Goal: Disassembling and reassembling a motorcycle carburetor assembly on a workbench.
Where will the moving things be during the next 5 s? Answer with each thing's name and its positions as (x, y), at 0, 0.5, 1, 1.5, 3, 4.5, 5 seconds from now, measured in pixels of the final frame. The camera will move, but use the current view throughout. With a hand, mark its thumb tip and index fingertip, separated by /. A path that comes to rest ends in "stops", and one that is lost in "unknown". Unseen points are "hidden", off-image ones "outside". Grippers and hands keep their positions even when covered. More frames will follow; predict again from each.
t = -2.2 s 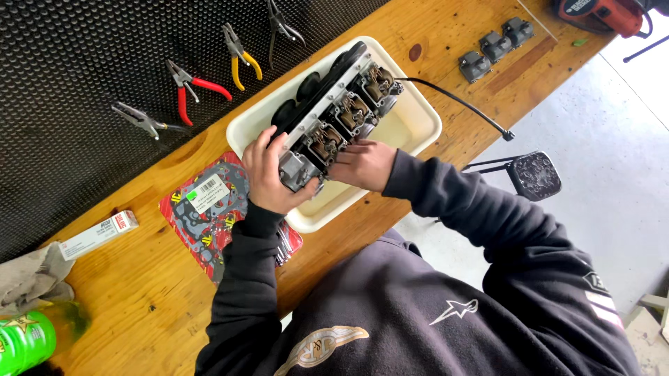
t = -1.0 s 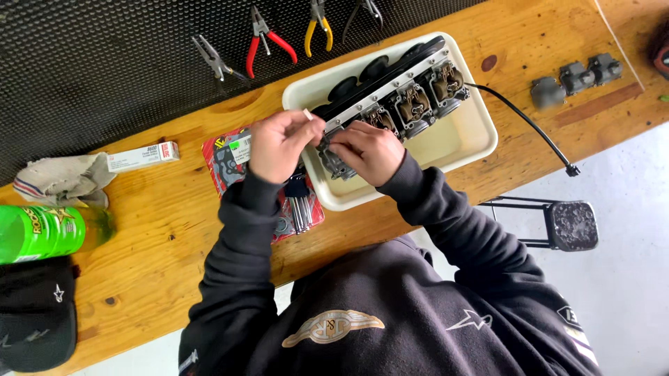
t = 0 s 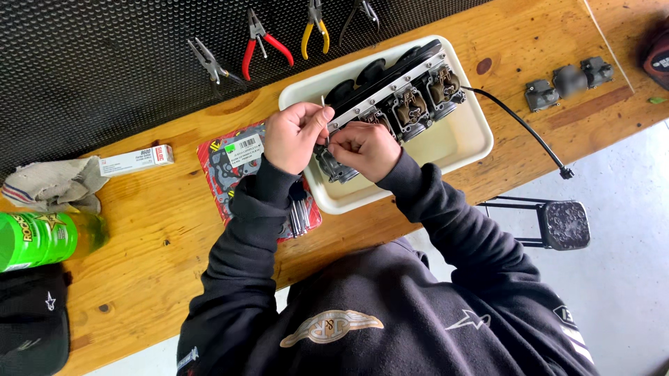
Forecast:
silver hex key: (325, 118) (334, 113) (318, 116) (320, 120) (329, 136) hidden hidden
left hand: (333, 108)/(330, 117) (340, 103)/(337, 110) (321, 110)/(320, 117) (327, 124)/(319, 123) (337, 151)/(324, 129) (326, 172)/(330, 156) (319, 159)/(327, 153)
right hand: (331, 147)/(334, 149) (333, 145)/(336, 146) (329, 149)/(330, 146) (329, 149)/(332, 146) (335, 180)/(333, 137) (333, 155)/(331, 121) (331, 149)/(330, 115)

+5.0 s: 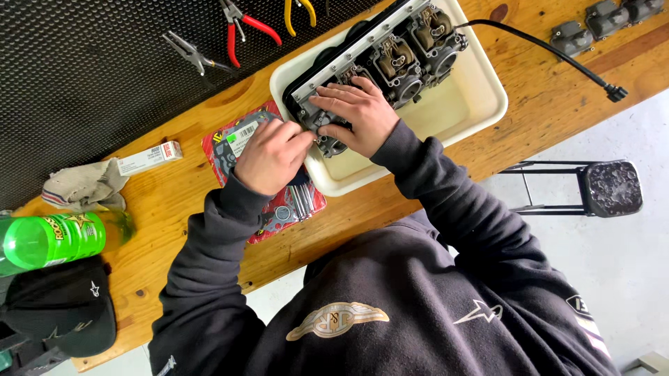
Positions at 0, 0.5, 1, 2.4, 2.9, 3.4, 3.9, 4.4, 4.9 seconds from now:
left hand: (307, 144)/(313, 138) (310, 146)/(315, 141) (316, 151)/(314, 148) (329, 151)/(324, 174) (318, 144)/(337, 154) (327, 167)/(327, 154) (326, 182)/(324, 135) (348, 178)/(324, 146) (345, 126)/(324, 145)
right hand: (315, 133)/(311, 97) (316, 134)/(312, 98) (316, 134)/(312, 100) (322, 137)/(316, 104) (317, 134)/(314, 101) (315, 134)/(312, 103) (313, 132)/(310, 101) (312, 132)/(310, 101) (310, 121)/(309, 104)

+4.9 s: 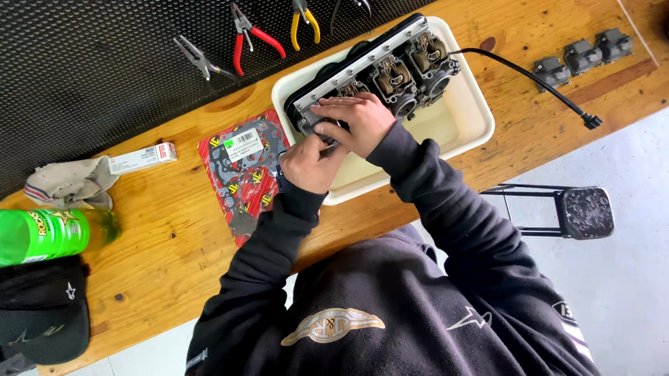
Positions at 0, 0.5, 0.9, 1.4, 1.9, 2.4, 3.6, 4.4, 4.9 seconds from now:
silver hex key: (330, 148) (325, 146) (353, 136) (347, 135) (329, 132) (345, 147) (308, 137) hidden hidden
left hand: (346, 136)/(324, 152) (335, 145)/(317, 147) (329, 143)/(298, 121) (331, 144)/(305, 129) (330, 144)/(308, 132) (336, 160)/(318, 143) (306, 140)/(307, 136) (311, 132)/(312, 135) (312, 134)/(311, 134)
right hand: (314, 128)/(313, 112) (320, 135)/(316, 112) (360, 138)/(367, 147) (364, 120)/(359, 137) (338, 99)/(343, 119) (356, 123)/(355, 142) (338, 188)/(335, 193) (339, 172)/(340, 165) (328, 155)/(330, 133)

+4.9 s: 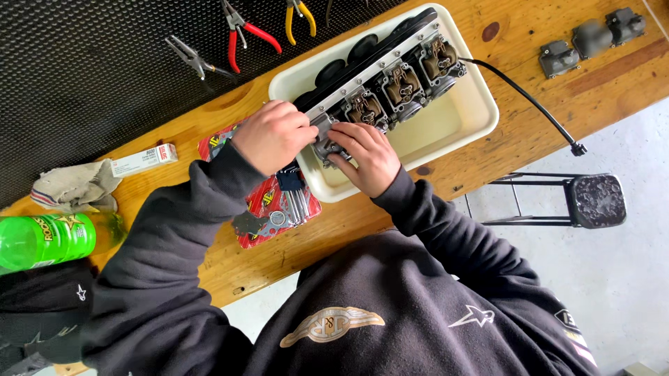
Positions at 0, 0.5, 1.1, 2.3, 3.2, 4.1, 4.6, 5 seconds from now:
silver hex key: hidden (309, 136) (316, 155) (316, 152) (359, 171) (362, 167) (369, 156) (363, 158)
left hand: (311, 134)/(310, 134) (314, 146)/(296, 142) (318, 162)/(318, 176) (316, 159)/(316, 161) (358, 176)/(364, 169) (362, 170)/(362, 162) (364, 157)/(366, 150) (364, 158)/(366, 150)
right hand: (327, 155)/(328, 133) (325, 158)/(331, 132) (338, 165)/(343, 144) (360, 177)/(362, 177) (368, 194)/(369, 184) (365, 178)/(363, 168) (368, 158)/(373, 157) (366, 162)/(368, 157)

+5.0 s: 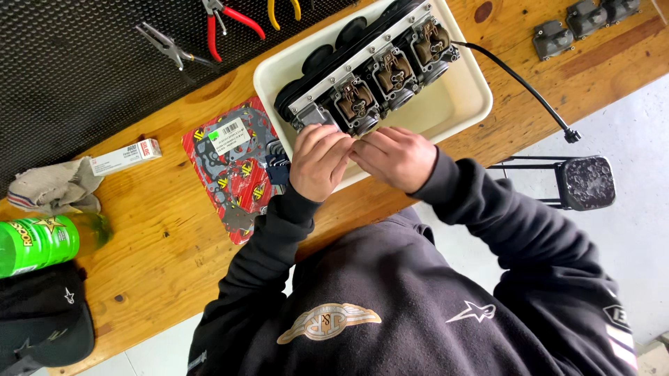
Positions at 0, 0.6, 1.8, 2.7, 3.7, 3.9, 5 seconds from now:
silver hex key: (351, 147) hidden hidden hidden (363, 161) (355, 165) (344, 161)
left hand: (352, 147)/(355, 138) (352, 153)/(351, 139) (371, 166)/(341, 167) (381, 163)/(361, 158) (324, 155)/(305, 144) (321, 156)/(318, 153) (324, 148)/(297, 129)
right hand: (355, 152)/(357, 146) (351, 160)/(362, 156) (349, 154)/(340, 138) (353, 161)/(344, 139) (358, 174)/(354, 174) (351, 179)/(348, 181) (340, 164)/(336, 177)

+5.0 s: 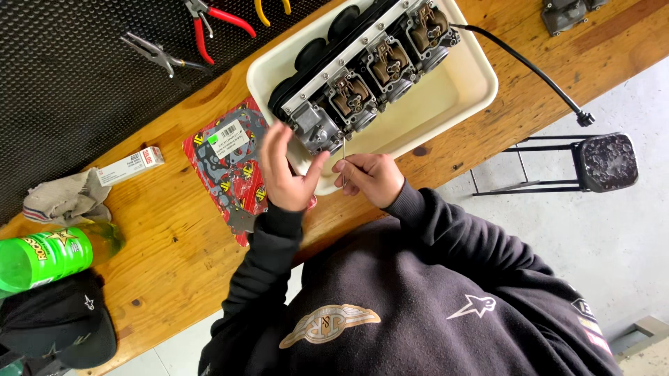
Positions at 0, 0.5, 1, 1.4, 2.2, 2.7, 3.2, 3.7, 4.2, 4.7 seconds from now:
four-carburetor assembly with black hose: (365, 75) (358, 66) (358, 63) (359, 62) (356, 65) (353, 59) stops
silver hex key: (344, 159) (332, 146) (326, 154) (329, 154) (343, 128) (351, 106) (336, 94) (310, 97) (279, 101) (291, 103)
left hand: (321, 147)/(292, 130) (310, 125)/(281, 85) (321, 124)/(339, 109) (317, 124)/(339, 116) (311, 119)/(324, 107) (306, 119)/(316, 105) (307, 117)/(303, 88) (315, 119)/(292, 83) (314, 120)/(285, 74) (313, 122)/(288, 76)
right hand: (340, 163)/(336, 175) (328, 145)/(323, 155) (319, 144)/(316, 155) (322, 144)/(318, 156) (353, 133)/(366, 153) (358, 101)/(387, 81) (337, 82)/(359, 65) (281, 93)/(284, 77) (296, 111)/(292, 98) (321, 117)/(322, 113)

